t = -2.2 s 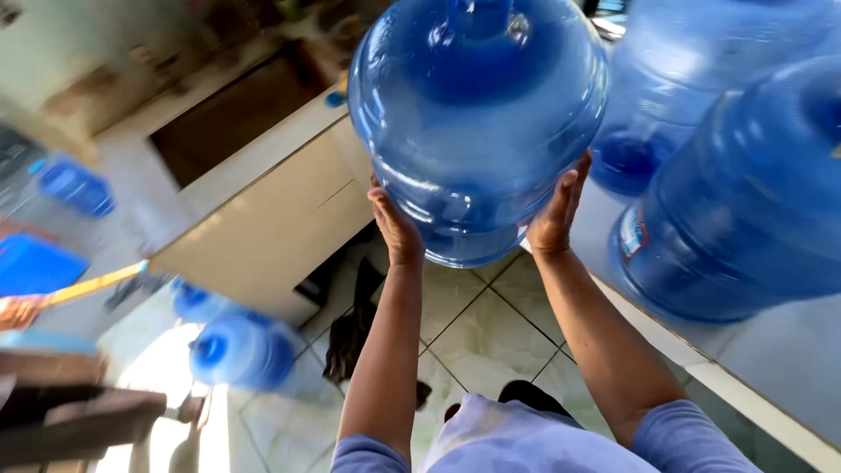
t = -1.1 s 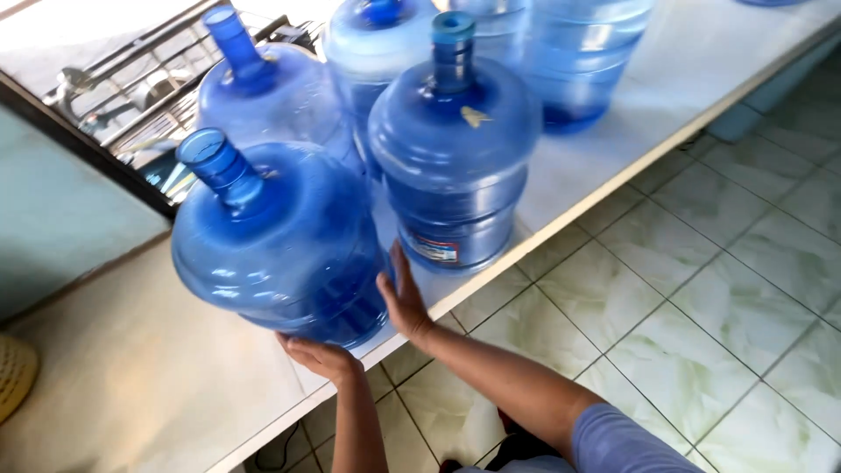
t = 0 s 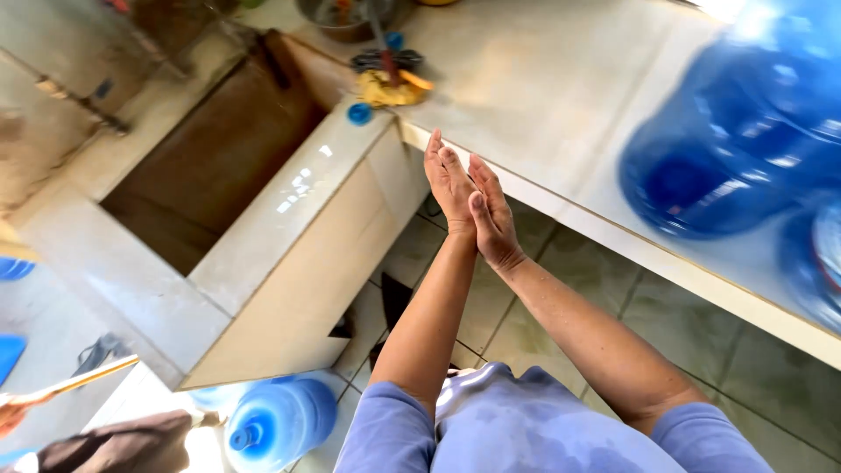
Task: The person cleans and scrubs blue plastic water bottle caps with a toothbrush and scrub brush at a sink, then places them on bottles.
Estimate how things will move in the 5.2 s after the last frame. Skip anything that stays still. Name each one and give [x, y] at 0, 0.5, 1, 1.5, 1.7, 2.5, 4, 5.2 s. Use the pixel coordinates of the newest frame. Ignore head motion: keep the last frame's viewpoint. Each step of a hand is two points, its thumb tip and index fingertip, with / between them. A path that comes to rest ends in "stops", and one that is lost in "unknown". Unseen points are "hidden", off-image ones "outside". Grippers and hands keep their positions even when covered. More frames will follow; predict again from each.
blue plastic bottle cap: [360, 114] [360, 114] hidden hidden hidden [319, 68] [308, 151] [304, 142]
orange scrub brush: [344, 8] [344, 8] [344, 8] [366, 8] [372, 22] outside [252, 94] [277, 85]
left hand: [444, 147]/[436, 130] [344, 91]/[341, 87] [381, 106]/[371, 81] [355, 7]/[347, 5] outside/[352, 8] [296, 45]/[308, 42] [269, 147]/[289, 125] [265, 132]/[287, 126]
right hand: [474, 196]/[475, 158] [346, 106]/[340, 88] [366, 27]/[377, 30] [368, 47]/[367, 31] [385, 45]/[389, 45] outside [265, 94]/[262, 93] [294, 89]/[288, 84]

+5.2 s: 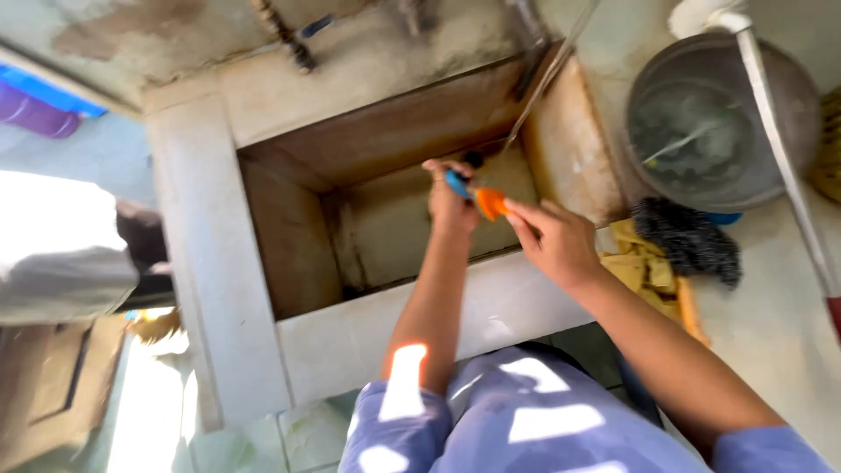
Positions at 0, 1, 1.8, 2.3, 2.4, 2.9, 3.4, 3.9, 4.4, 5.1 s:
blue plastic bottle cap: [457, 184] [455, 189] [447, 180] [445, 164] [447, 176] [447, 174] [448, 171] [448, 166] [468, 176] [560, 155]
orange scrub brush: [497, 205] [484, 208] [448, 171] [452, 183] [434, 163] [448, 181] [485, 190] [494, 184] [457, 159] [667, 147]
left hand: [425, 162]/[455, 171] [410, 160]/[441, 175] [416, 160]/[434, 155] [413, 145]/[428, 152] [418, 152]/[434, 147] [395, 161]/[437, 148] [406, 151]/[442, 161] [416, 152]/[452, 153] [438, 147]/[460, 146] [530, 125]/[556, 145]
right hand: [512, 217]/[509, 203] [500, 222]/[496, 206] [461, 186]/[458, 172] [469, 192]/[467, 177] [452, 175]/[449, 159] [467, 194]/[461, 179] [504, 206]/[497, 189] [514, 195]/[509, 182] [476, 173]/[474, 159] [677, 165]/[678, 155]

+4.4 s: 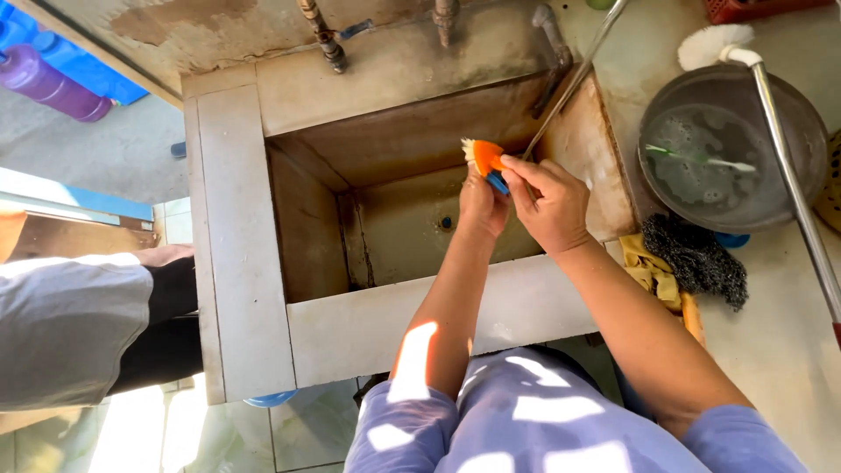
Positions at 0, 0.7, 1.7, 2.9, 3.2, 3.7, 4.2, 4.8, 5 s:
blue plastic bottle cap: [497, 183] [589, 169] [593, 148] [599, 149] [600, 136] [589, 133] [585, 122] [627, 153] [617, 142]
orange scrub brush: [490, 158] [695, 166] [658, 170] [653, 120] [672, 140] [673, 133] [682, 169] stops
green and white toothbrush: [703, 159] [703, 159] [703, 159] [703, 159] [703, 159] [703, 159] [703, 159] [703, 159] [717, 143]
left hand: [471, 153]/[492, 153] [562, 139]/[586, 160] [555, 110]/[593, 139] [573, 114]/[608, 120] [570, 101]/[615, 109] [559, 101]/[597, 113] [555, 90]/[584, 113] [652, 109]/[633, 124] [611, 98]/[630, 119]
right hand: [508, 173]/[507, 158] [707, 183]/[708, 174] [673, 192]/[679, 174] [672, 149]/[677, 130] [676, 170]/[678, 155] [683, 158]/[688, 145] [697, 185]/[699, 169] [686, 139]/[677, 150] [693, 168]/[707, 157]

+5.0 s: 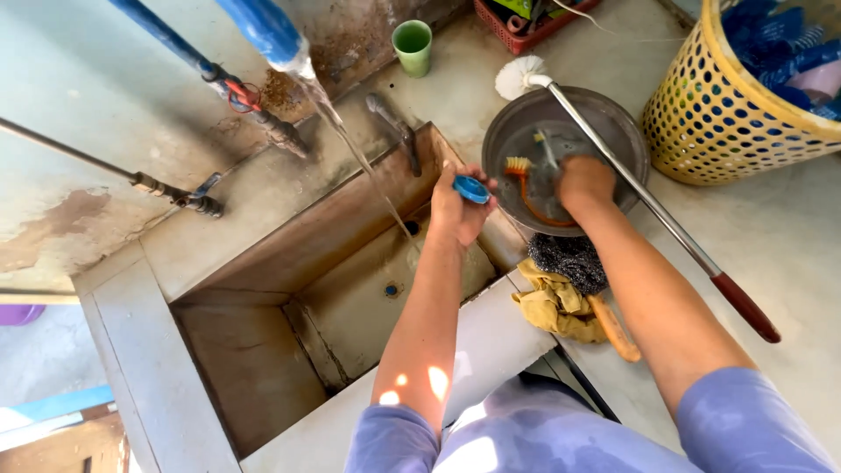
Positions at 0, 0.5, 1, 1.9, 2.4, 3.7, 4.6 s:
blue plastic bottle cap: [472, 189] [420, 260] [345, 304] [365, 310] [346, 310] [346, 307] [338, 304]
green and white toothbrush: [551, 158] [345, 302] [205, 406] outside [229, 447] outside outside
left hand: [448, 158]/[472, 168] [396, 231]/[435, 221] [304, 295]/[351, 266] [333, 271]/[392, 273] [295, 289]/[353, 262] [302, 281]/[364, 257] [294, 288]/[347, 269]
right hand: [554, 177]/[561, 163] [466, 250]/[462, 241] [394, 279]/[384, 275] [389, 279]/[381, 274] [393, 287]/[395, 276] [400, 297]/[399, 289] [390, 321]/[402, 325]

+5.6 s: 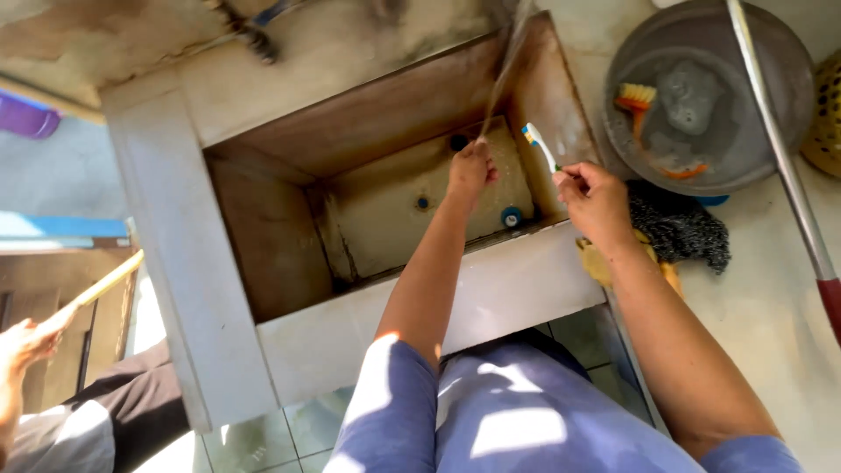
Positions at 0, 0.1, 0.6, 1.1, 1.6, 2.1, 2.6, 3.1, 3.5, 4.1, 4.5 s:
blue plastic bottle cap: [511, 217] [511, 217] [516, 196] [522, 175] [527, 154] [521, 146] [410, 182] [389, 175] [394, 188] [384, 184] [378, 185]
green and white toothbrush: [547, 155] [544, 159] [506, 164] [521, 161] [562, 114] [687, 107] [441, 226] [416, 201] [428, 213] [407, 204] [437, 200]
left hand: [485, 140]/[490, 155] [494, 144]/[499, 160] [507, 224]/[500, 225] [508, 243]/[504, 234] [532, 158]/[535, 146] [497, 112]/[522, 129] [366, 163]/[417, 147] [374, 145]/[399, 135] [379, 147]/[393, 141] [377, 148]/[388, 122] [386, 152]/[395, 121]
right hand: [555, 178]/[558, 176] [552, 177]/[553, 174] [518, 191]/[511, 173] [538, 186]/[532, 165] [574, 166]/[577, 127] [700, 144]/[696, 114] [473, 254]/[453, 224] [443, 233]/[425, 201] [451, 236]/[448, 226] [435, 230]/[430, 227] [467, 226]/[455, 204]

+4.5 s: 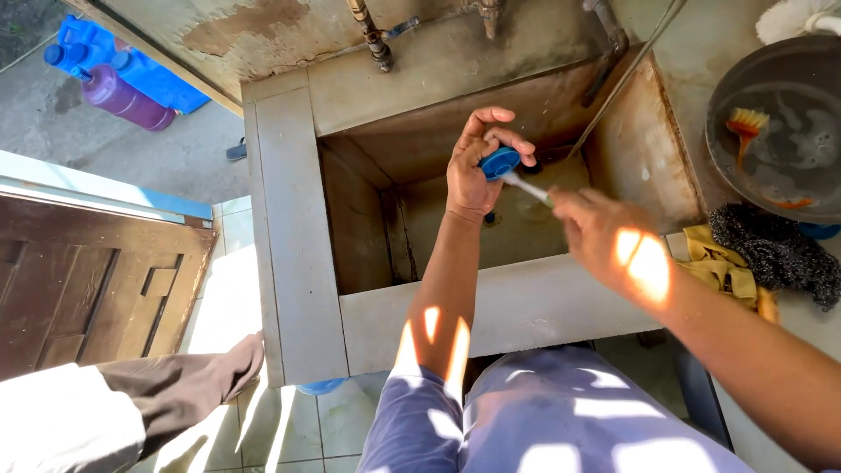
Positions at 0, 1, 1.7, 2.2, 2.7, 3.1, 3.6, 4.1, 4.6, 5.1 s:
blue plastic bottle cap: [499, 163] [504, 168] [521, 162] [517, 162] [524, 164] [529, 168] [519, 156] [506, 154] [513, 157] [522, 157]
green and white toothbrush: [536, 192] [548, 191] [547, 181] [552, 173] [559, 172] [556, 167] [526, 197] [549, 186] [527, 196] [576, 182]
left hand: [495, 145]/[508, 118] [472, 131]/[506, 123] [481, 128]/[520, 125] [476, 120]/[520, 126] [494, 119]/[535, 115] [503, 131]/[537, 124] [468, 123]/[541, 129] [450, 122]/[522, 123] [451, 130]/[531, 123] [459, 126]/[537, 134]
right hand: [563, 217]/[554, 197] [568, 215]/[560, 203] [580, 204]/[564, 181] [590, 189]/[573, 170] [574, 189]/[576, 175] [577, 185]/[575, 172] [540, 216]/[535, 221] [569, 204]/[575, 194] [544, 219]/[548, 208] [596, 208]/[594, 195]

